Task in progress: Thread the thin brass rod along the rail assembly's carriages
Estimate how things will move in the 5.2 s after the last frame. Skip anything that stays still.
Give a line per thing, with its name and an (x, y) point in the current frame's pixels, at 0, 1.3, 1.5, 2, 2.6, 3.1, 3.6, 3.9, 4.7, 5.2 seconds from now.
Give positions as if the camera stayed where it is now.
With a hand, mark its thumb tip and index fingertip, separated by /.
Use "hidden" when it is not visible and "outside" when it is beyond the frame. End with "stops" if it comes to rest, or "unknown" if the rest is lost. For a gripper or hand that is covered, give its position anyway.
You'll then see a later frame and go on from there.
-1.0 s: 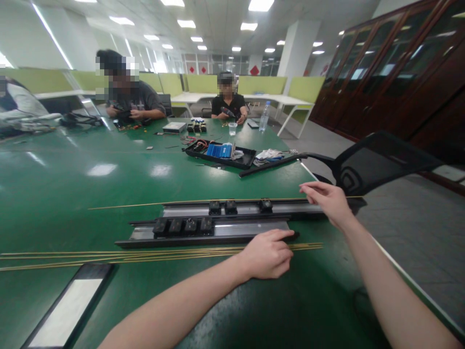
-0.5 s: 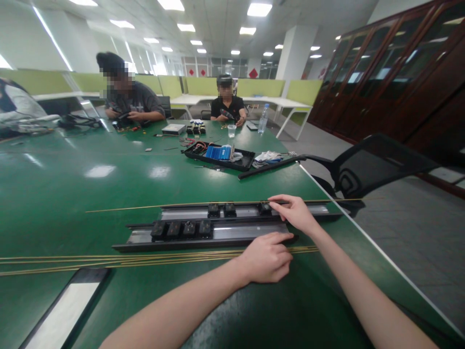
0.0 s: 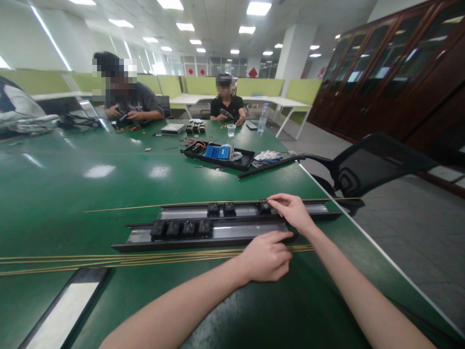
thin brass rod: (224, 203) (233, 202) stops
right hand: (268, 201)/(267, 201) (268, 201)/(269, 200) (267, 201)/(269, 201) (267, 200)/(269, 201) (268, 201)/(268, 200) (267, 200)/(268, 200) (271, 200)/(272, 200) (272, 200)/(273, 201) (275, 200)/(277, 200) (276, 200)/(278, 200)

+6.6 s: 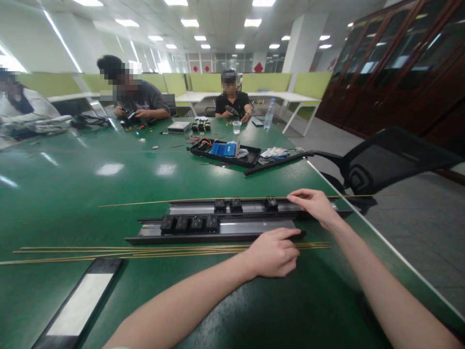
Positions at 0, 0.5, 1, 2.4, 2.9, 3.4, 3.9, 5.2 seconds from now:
right hand: (287, 196)/(288, 197) (288, 197)/(289, 198) (291, 196)/(291, 197) (297, 195)/(296, 197) (299, 195)/(297, 197) (300, 195)/(299, 197) (303, 196)/(302, 197) (311, 196)/(311, 197)

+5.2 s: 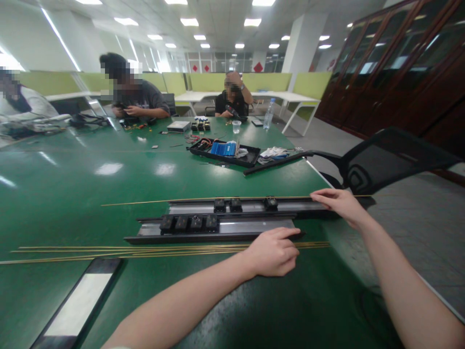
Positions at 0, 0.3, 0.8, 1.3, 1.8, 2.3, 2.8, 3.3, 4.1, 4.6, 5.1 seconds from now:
right hand: (310, 195)/(310, 196) (313, 195)/(313, 196) (316, 195)/(317, 196) (319, 196)/(321, 196) (326, 196)/(326, 195) (329, 196)/(330, 195) (334, 195)/(336, 195) (339, 195)/(341, 194) (336, 194)/(338, 194) (333, 191)/(335, 191) (292, 195)/(290, 196)

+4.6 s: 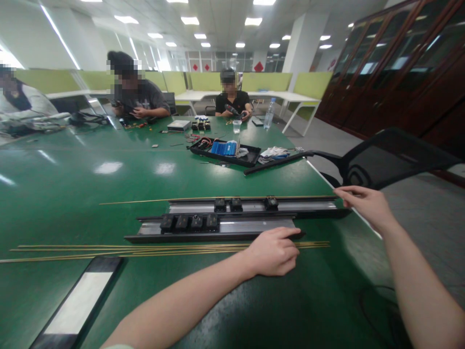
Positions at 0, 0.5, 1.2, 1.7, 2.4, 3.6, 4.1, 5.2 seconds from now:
right hand: (334, 191)/(335, 191) (292, 195)/(291, 196) (276, 196)/(274, 196) (276, 196)/(276, 197) (275, 196)/(275, 197) (274, 196)/(274, 197) (277, 195)/(276, 196) (284, 196)/(282, 197)

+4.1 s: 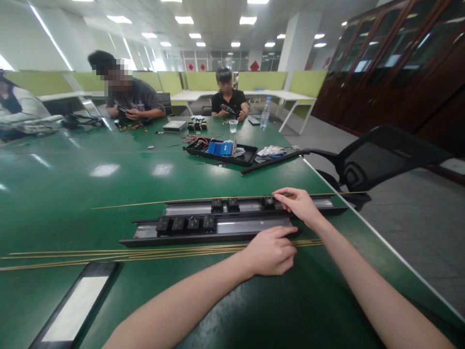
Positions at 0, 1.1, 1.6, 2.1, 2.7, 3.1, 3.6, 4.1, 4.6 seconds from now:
right hand: (273, 194)/(272, 195) (280, 195)/(279, 195) (282, 195)/(281, 196) (284, 195)/(283, 195) (288, 195)/(286, 195) (290, 194)/(289, 195) (292, 194)/(290, 194) (295, 194)/(293, 194) (297, 194)/(294, 195)

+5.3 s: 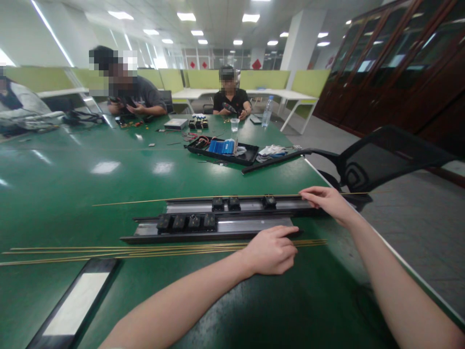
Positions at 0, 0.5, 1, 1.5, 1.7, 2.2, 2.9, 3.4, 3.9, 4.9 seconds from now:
right hand: (301, 194)/(300, 195) (305, 194)/(303, 194) (306, 194)/(304, 195) (308, 194)/(307, 195) (310, 194)/(308, 195) (312, 194)/(311, 194) (313, 195)/(312, 196) (315, 194)/(313, 195) (318, 193)/(316, 195) (324, 194)/(322, 194)

